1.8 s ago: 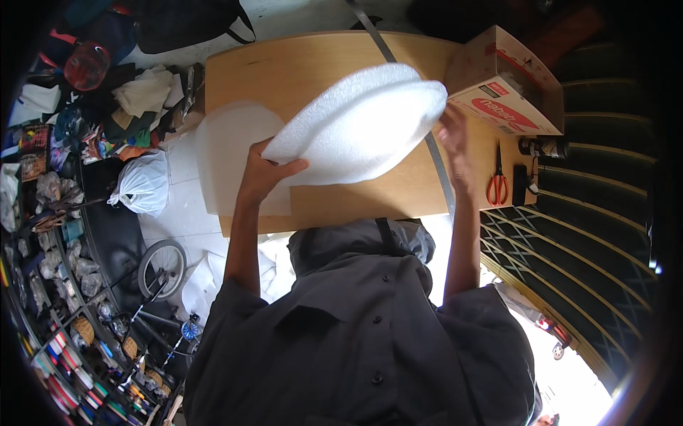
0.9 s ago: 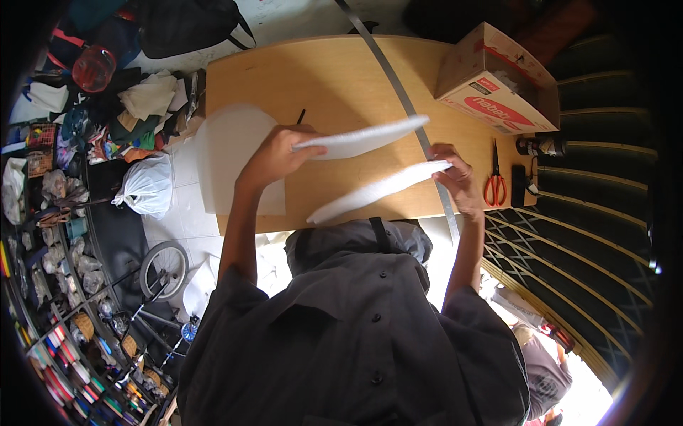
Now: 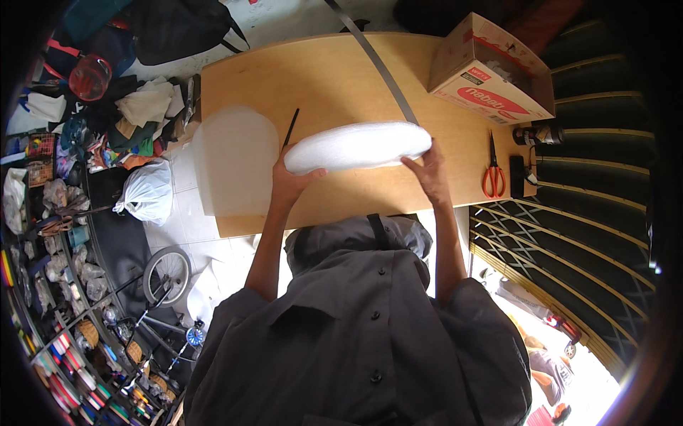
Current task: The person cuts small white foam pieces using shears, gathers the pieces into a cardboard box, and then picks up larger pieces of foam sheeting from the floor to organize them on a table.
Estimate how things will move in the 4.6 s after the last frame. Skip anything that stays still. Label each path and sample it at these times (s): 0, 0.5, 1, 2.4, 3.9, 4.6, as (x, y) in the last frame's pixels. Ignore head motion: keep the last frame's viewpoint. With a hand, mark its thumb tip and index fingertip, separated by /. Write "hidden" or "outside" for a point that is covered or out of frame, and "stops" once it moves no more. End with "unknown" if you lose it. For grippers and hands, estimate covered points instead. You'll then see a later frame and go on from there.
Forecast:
stack of rounded white foam pieces: (357, 146) (363, 131) (368, 139) (308, 168) (364, 118) (332, 89)
long metal ruler: (402, 101) (402, 101) (402, 101) (402, 101) (402, 101) (394, 86)
left hand: (324, 162)/(311, 149) (328, 159)/(315, 145) (313, 167)/(302, 156) (263, 202)/(266, 190) (327, 150)/(306, 130) (302, 109)/(285, 102)
right hand: (401, 159)/(413, 135) (397, 154)/(404, 142) (399, 162)/(406, 152) (352, 169)/(351, 149) (396, 156)/(407, 139) (410, 143)/(421, 131)

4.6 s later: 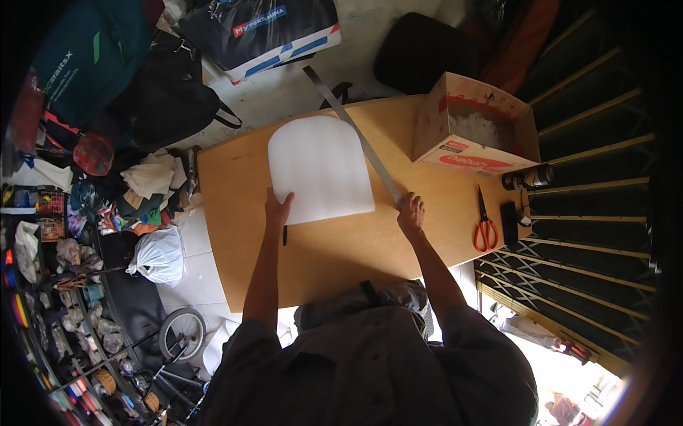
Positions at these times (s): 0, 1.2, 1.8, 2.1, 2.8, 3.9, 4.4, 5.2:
stack of rounded white foam pieces: (319, 170) (325, 180) (327, 181) (327, 180) (333, 178) (353, 167) (367, 153) (368, 150)
long metal ruler: (376, 162) (389, 185) (389, 185) (389, 185) (396, 187) (397, 177) (396, 183) (399, 196)
left hand: (293, 194)/(277, 187) (299, 204)/(283, 199) (302, 207)/(285, 203) (304, 207)/(286, 206) (311, 207)/(294, 202) (336, 192)/(316, 190) (352, 175)/(332, 172) (346, 179)/(325, 173)
right hand: (400, 209)/(409, 196) (452, 140)/(468, 129) (457, 138)/(477, 125) (446, 179)/(466, 164) (442, 281)/(451, 286) (423, 281)/(431, 286) (417, 292)/(426, 297) (428, 232)/(436, 223)

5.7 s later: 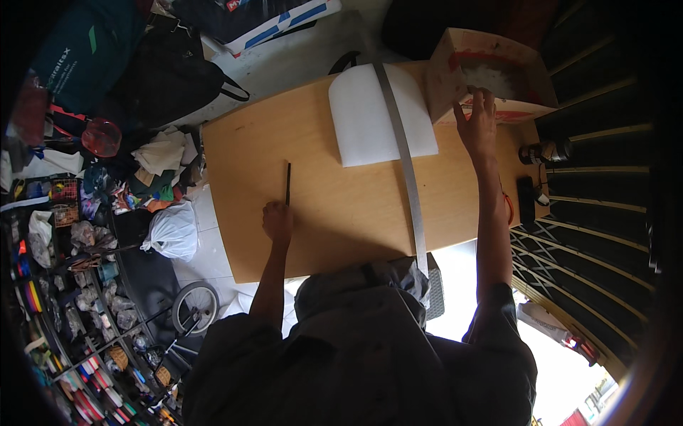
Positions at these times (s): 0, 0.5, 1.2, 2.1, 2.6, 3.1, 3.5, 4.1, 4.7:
black pen: (288, 185) (286, 179) (363, 125) stops
orange-handled shears: (508, 208) (499, 191) (477, 205) (385, 134) stops
left hand: (286, 208)/(275, 204) (296, 193)/(290, 196) (372, 141)/(360, 139) (297, 217)/(299, 218) (312, 219)/(316, 222) (288, 248)/(296, 254) (273, 303)/(273, 297) (310, 367)/(311, 361) (302, 347)/(303, 342)
right hand: (456, 103)/(471, 86) (486, 194)/(503, 185) (477, 198)/(486, 199) (385, 122)/(391, 115) (465, 131)/(436, 70) (343, 235)/(335, 233) (317, 235)/(317, 239) (288, 278)/(286, 284) (304, 298)/(306, 298)

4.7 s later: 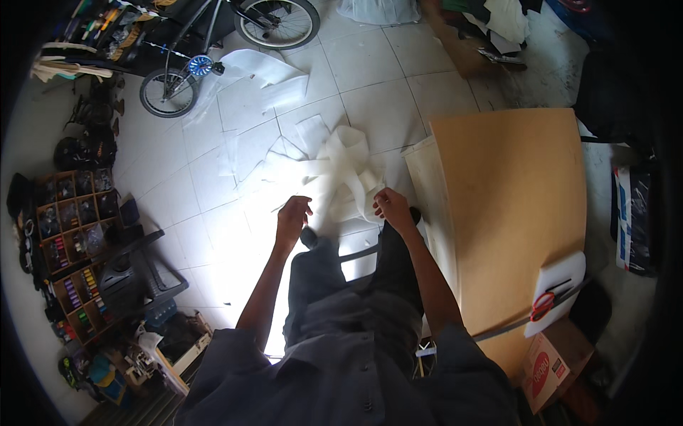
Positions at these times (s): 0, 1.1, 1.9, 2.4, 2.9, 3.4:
long off-white foam sheet: (344, 170) (341, 165) (337, 189) (342, 193) (314, 211) (235, 299)
left hand: (303, 203)/(311, 203) (323, 198)/(319, 197) (337, 214)/(334, 211) (343, 206)/(339, 185) (340, 222)/(341, 196) (290, 218)/(290, 188)
right hand: (377, 198)/(376, 200) (339, 192)/(341, 193) (351, 209)/(351, 209) (367, 219)/(371, 207) (349, 249)/(352, 234) (256, 352)/(261, 296)

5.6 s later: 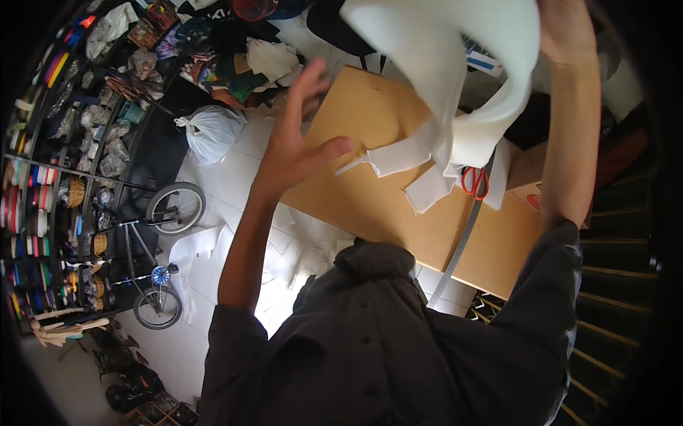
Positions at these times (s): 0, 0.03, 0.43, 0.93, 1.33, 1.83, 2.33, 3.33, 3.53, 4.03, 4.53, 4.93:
long off-white foam sheet: (448, 64) (441, 63) (201, 114) (154, 326) (152, 354) (188, 295) (151, 263) (141, 296) (138, 296) (167, 300) (177, 294) (273, 326)
left hand: (337, 160)/(308, 108) (353, 145)/(300, 64) (108, 61)/(84, 41) (57, 305)/(38, 290) (144, 352)/(117, 332) (244, 295)/(234, 281) (167, 266)/(164, 247) (159, 278)/(142, 261) (169, 274)/(157, 259) (124, 309)/(125, 294) (145, 303)/(138, 295) (264, 331)/(230, 286)

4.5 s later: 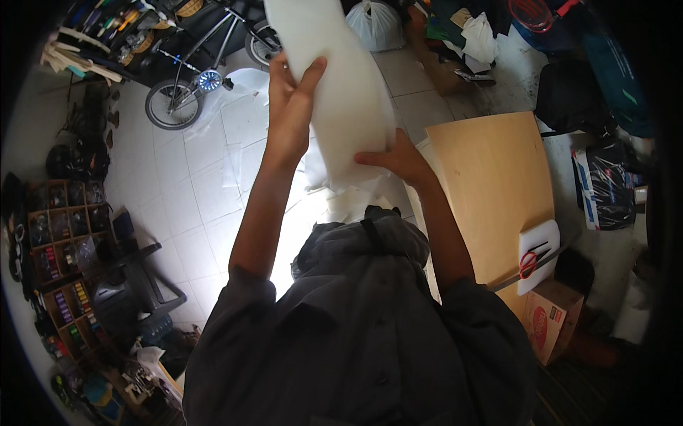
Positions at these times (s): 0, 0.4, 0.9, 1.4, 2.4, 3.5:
long off-white foam sheet: (344, 96) (390, 220) (439, 184) (484, 136) (527, 200) (538, 197)
left hand: (324, 59)/(294, 46) (387, 218)/(417, 153) (414, 223)/(418, 179) (483, 139)/(467, 132) (543, 193)/(550, 177) (500, 190)/(504, 182)
right hand: (360, 165)/(361, 135) (448, 225)/(421, 180) (477, 183)/(466, 158) (496, 181)/(497, 167) (526, 214)/(536, 208) (540, 211)/(557, 216)

